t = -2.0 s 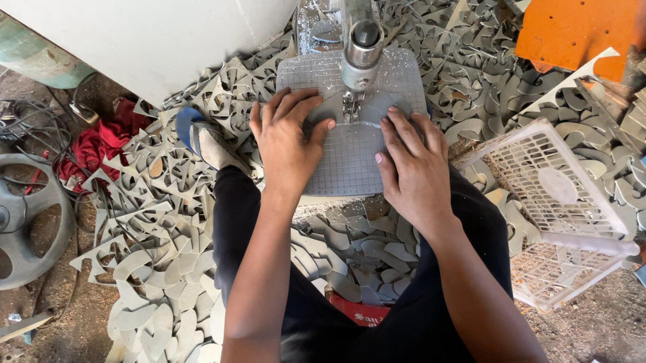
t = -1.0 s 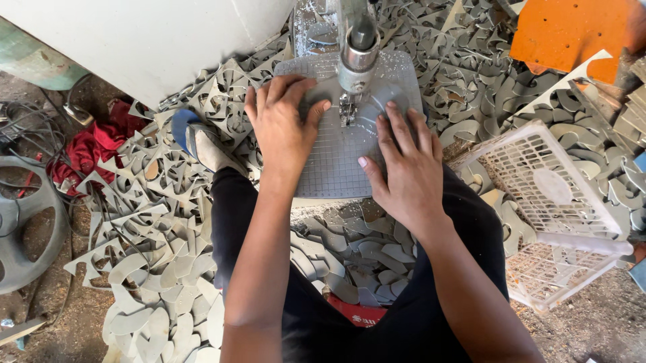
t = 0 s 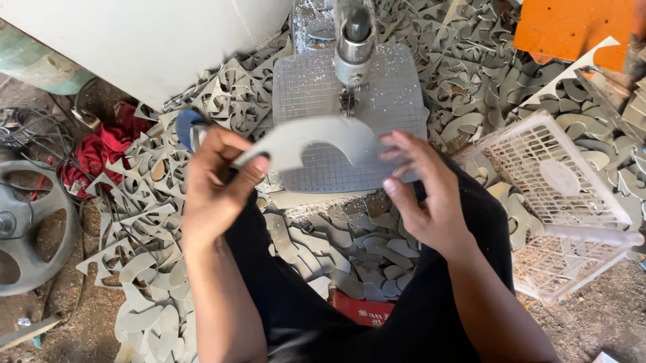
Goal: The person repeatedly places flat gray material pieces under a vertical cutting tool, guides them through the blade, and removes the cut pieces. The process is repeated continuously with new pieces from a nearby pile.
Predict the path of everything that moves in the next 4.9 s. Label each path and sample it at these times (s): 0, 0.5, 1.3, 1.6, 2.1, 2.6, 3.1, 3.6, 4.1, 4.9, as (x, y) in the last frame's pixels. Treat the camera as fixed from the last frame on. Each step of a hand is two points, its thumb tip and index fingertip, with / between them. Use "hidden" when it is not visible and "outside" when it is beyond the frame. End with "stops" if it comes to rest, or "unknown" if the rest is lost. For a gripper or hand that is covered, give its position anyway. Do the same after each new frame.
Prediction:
flat gray curved piece: (313, 133) (573, 176) hidden hidden hidden hidden hidden hidden hidden hidden
flat gray curved piece: hidden hidden hidden hidden (360, 148) (395, 186) (381, 146) (365, 144) stops
left hand: (271, 161)/(257, 153) (367, 258)/(371, 232) (335, 241)/(334, 234) (384, 239)/(394, 221) (326, 148)/(317, 139) (366, 162)/(346, 119) (340, 167)/(345, 154) (353, 161)/(336, 149) (359, 161)/(339, 143) (353, 154)/(337, 137)
right hand: (392, 179)/(401, 137) (623, 199)/outside (396, 141)/(401, 113) (396, 142)/(399, 119) (399, 158)/(403, 136) (395, 192)/(388, 178) (418, 168)/(415, 160) (395, 168)/(395, 140) (393, 164)/(393, 137) (388, 163)/(391, 139)

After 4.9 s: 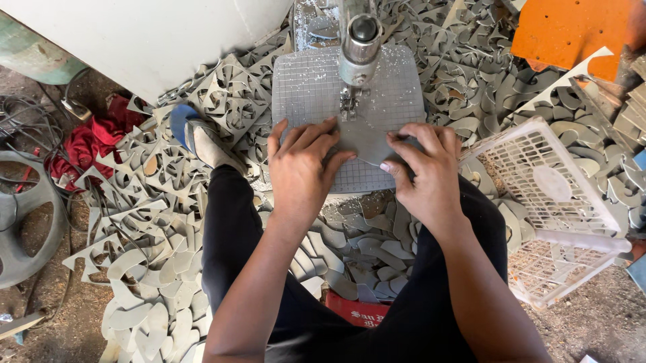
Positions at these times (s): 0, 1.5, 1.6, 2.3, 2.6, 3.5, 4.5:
left hand: (352, 155)/(336, 138) (344, 146)/(333, 118) (343, 145)/(332, 117) (361, 144)/(328, 104) (361, 144)/(329, 103) (353, 139)/(335, 90) (348, 142)/(332, 96)
right hand: (386, 165)/(389, 141) (371, 162)/(383, 142) (370, 161)/(382, 143) (365, 161)/(383, 138) (377, 165)/(397, 147) (363, 160)/(387, 152) (360, 176)/(378, 152)

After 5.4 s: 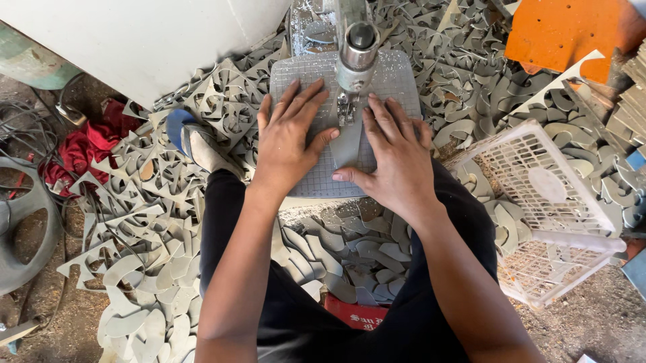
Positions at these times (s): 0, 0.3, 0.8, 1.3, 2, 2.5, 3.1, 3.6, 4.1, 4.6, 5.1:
flat gray curved piece: (346, 133) (345, 131) (342, 126) (339, 117) (341, 109) (342, 107) (344, 102) (347, 98) (305, 76) (330, 174) (542, 195)
left hand: (337, 136)/(325, 94) (348, 155)/(327, 118) (350, 162)/(327, 106) (334, 151)/(319, 100) (321, 135)/(316, 109) (322, 120)/(312, 97) (327, 109)/(314, 81) (329, 102)/(309, 76) (294, 100)/(270, 95) (288, 181)/(277, 181) (371, 276)/(367, 249)
right hand: (334, 180)/(370, 112) (327, 175)/(368, 115) (348, 175)/(371, 111) (351, 169)/(370, 119) (355, 171)/(367, 126) (356, 173)/(362, 134) (357, 170)/(361, 137) (362, 174)/(363, 144) (460, 111)/(476, 83) (376, 193)/(381, 154) (616, 194)/(621, 187)

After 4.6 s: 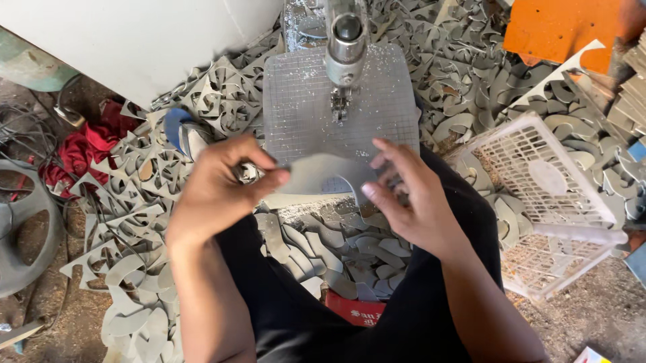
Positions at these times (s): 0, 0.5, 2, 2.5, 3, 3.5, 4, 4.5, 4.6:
flat gray curved piece: (325, 169) (542, 187) hidden hidden hidden hidden hidden hidden hidden
flat gray curved piece: hidden hidden (377, 182) (375, 179) (374, 160) (355, 147) (356, 135) (354, 132) (354, 130)
left hand: (283, 177)/(272, 178) (368, 271)/(364, 244) (343, 186)/(341, 181) (336, 162)/(331, 144) (347, 201)/(344, 172) (320, 168)/(323, 145) (331, 157)/(325, 137) (334, 152)/(325, 133) (334, 150)/(325, 132)
right hand: (373, 187)/(377, 148) (617, 184)/(622, 177) (444, 161)/(425, 150) (400, 191)/(398, 164) (378, 198)/(370, 204) (381, 161)/(388, 146) (381, 142)/(388, 132) (380, 138)/(384, 125) (380, 138)/(383, 123)

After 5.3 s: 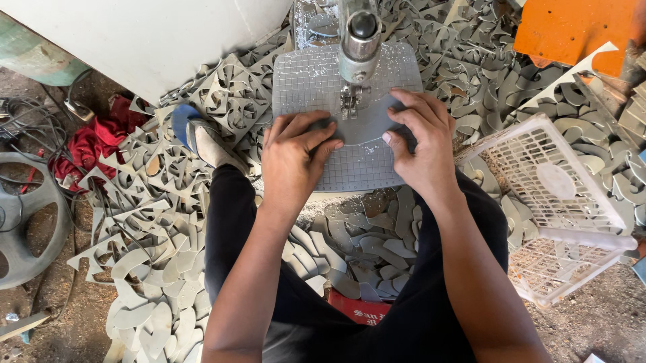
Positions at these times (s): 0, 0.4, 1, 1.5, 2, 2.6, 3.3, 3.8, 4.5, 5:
left hand: (341, 145)/(334, 127) (338, 142)/(333, 123) (336, 137)/(332, 115) (331, 132)/(330, 106) (364, 144)/(315, 104) (372, 145)/(317, 94) (361, 147)/(323, 80) (356, 141)/(333, 75) (349, 132)/(347, 80) (346, 129)/(345, 84)
right hand: (387, 137)/(392, 120) (386, 139)/(393, 123) (382, 141)/(395, 129) (376, 145)/(390, 136) (380, 151)/(388, 141) (375, 153)/(387, 122) (373, 159)/(387, 133) (362, 161)/(386, 143) (346, 159)/(376, 133) (340, 158)/(372, 114)

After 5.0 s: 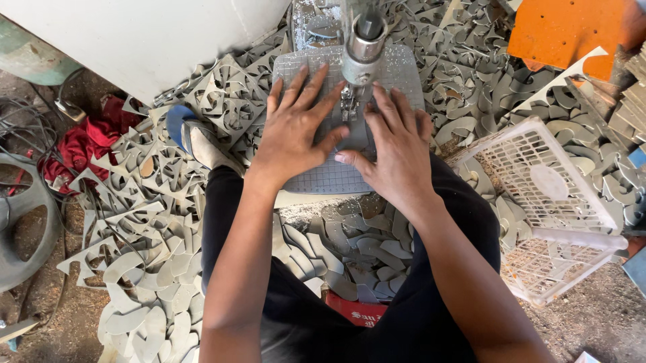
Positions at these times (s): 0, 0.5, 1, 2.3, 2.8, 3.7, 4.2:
flat gray curved piece: (353, 124) (350, 121) (350, 117) (355, 104) (356, 99) (357, 96) (357, 92)
left hand: (345, 130)/(344, 85) (353, 162)/(336, 103) (347, 153)/(334, 102) (336, 138)/(334, 99) (337, 134)/(332, 99) (336, 125)/(332, 95) (335, 120)/(332, 90)
right hand: (339, 159)/(371, 116) (359, 165)/(371, 109) (364, 149)/(371, 105) (362, 146)/(376, 104) (362, 146)/(376, 102) (361, 141)/(378, 100) (367, 133)/(378, 97)

